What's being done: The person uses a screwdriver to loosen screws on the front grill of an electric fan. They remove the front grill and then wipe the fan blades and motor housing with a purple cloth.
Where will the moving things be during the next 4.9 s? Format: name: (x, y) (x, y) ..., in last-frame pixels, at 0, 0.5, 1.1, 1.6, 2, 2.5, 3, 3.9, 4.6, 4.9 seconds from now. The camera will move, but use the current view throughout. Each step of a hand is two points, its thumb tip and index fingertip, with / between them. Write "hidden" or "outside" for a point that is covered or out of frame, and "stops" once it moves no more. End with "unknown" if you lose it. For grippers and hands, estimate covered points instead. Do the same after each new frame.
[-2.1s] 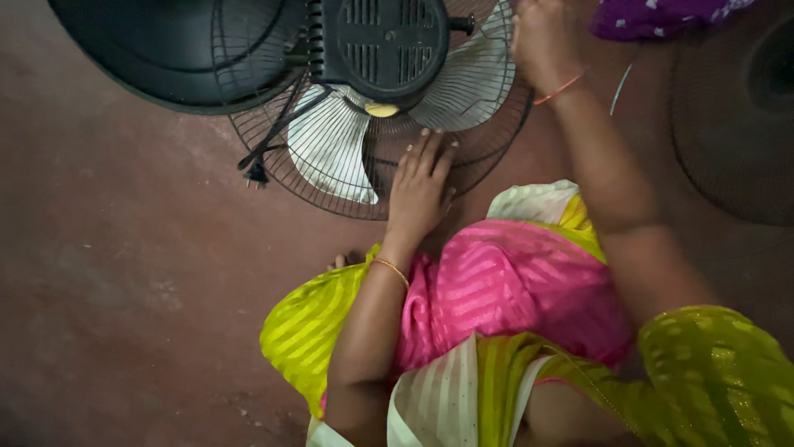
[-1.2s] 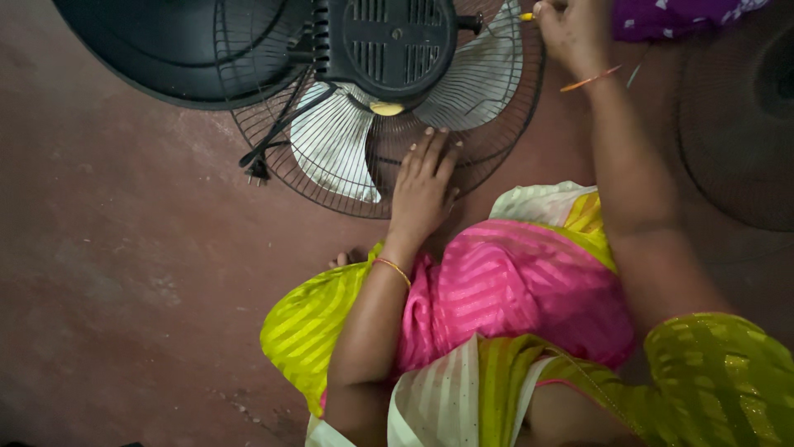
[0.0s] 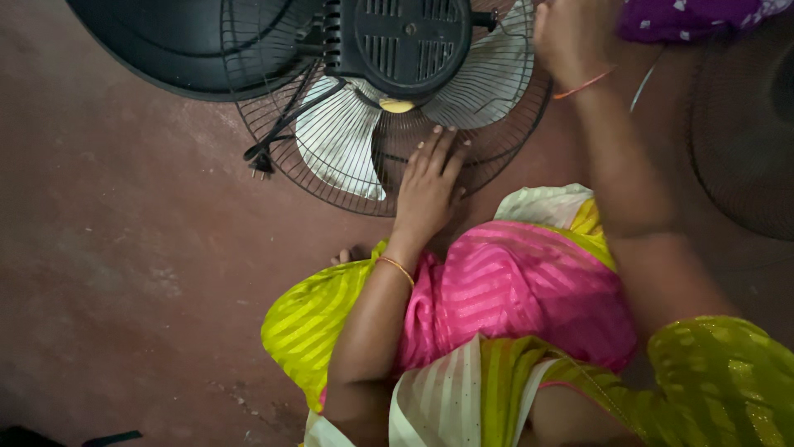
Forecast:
black electric table fan: (381, 56) (382, 55) (383, 56) (382, 58) (381, 58) (383, 57) (382, 58) (385, 57) (377, 68) (379, 72)
right hand: (546, 11)/(549, 14) (550, 9)/(554, 14) (547, 13)/(552, 13) (543, 14)/(551, 15) (554, 3)/(560, 6) (552, 6)/(556, 3) (549, 8)/(550, 8) (546, 9)/(551, 12) (559, 16)/(581, 20) (555, 21)/(556, 17)

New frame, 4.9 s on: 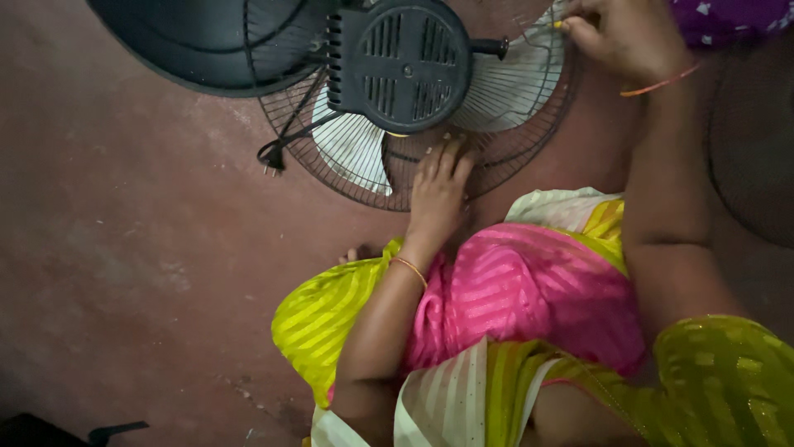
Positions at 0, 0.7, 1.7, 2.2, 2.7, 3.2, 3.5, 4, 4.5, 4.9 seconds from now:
black electric table fan: (391, 75) (368, 74) (373, 68) (383, 57) (372, 74) (368, 83) (371, 86) (381, 82) stops
yellow-handled screwdriver: (558, 25) (525, 97) (528, 119) (658, 129) (583, 20) (565, 22) (561, 22) (561, 26) stops
left hand: (463, 194)/(473, 151) (445, 174)/(440, 138) (484, 198)/(489, 143) (486, 192)/(494, 137) (495, 183)/(486, 130) (496, 183)/(490, 130) stops
right hand: (566, 26)/(568, 21) (533, 99)/(529, 91) (544, 121)/(536, 122) (677, 145)/(688, 112) (606, 32)/(599, 21) (581, 36)/(576, 21) (575, 48)/(570, 17) (575, 56)/(569, 22) (582, 48)/(574, 31) (581, 51)/(575, 32)

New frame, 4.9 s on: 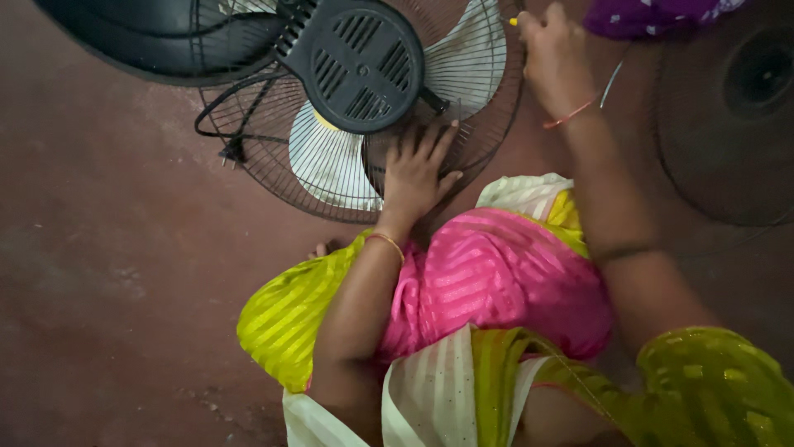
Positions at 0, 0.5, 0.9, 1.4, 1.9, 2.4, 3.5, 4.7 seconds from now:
black electric table fan: (349, 75) (349, 78) (353, 78) (359, 79) (362, 79) stops
right hand: (530, 42)/(524, 24) (531, 42)/(526, 20) (534, 45)/(522, 25) (538, 46)/(522, 27) (536, 48)/(522, 30) (534, 52)/(524, 30) (535, 48)/(523, 38) (531, 49)/(524, 40)

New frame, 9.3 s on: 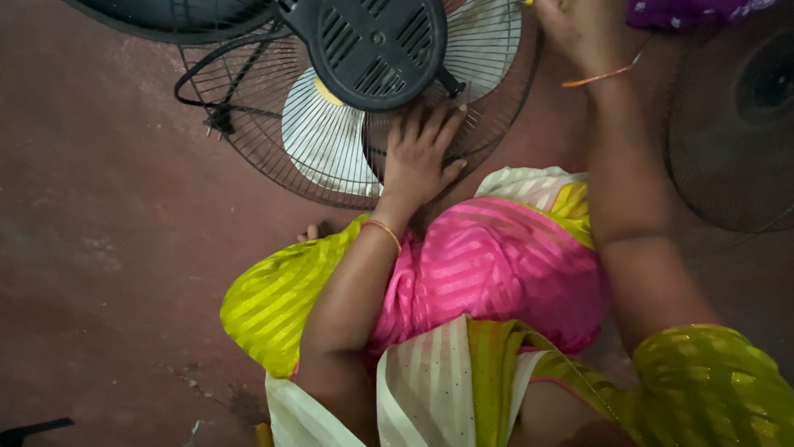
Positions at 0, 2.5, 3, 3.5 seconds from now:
yellow-handled screwdriver: (530, 3) hidden hidden (534, 18)

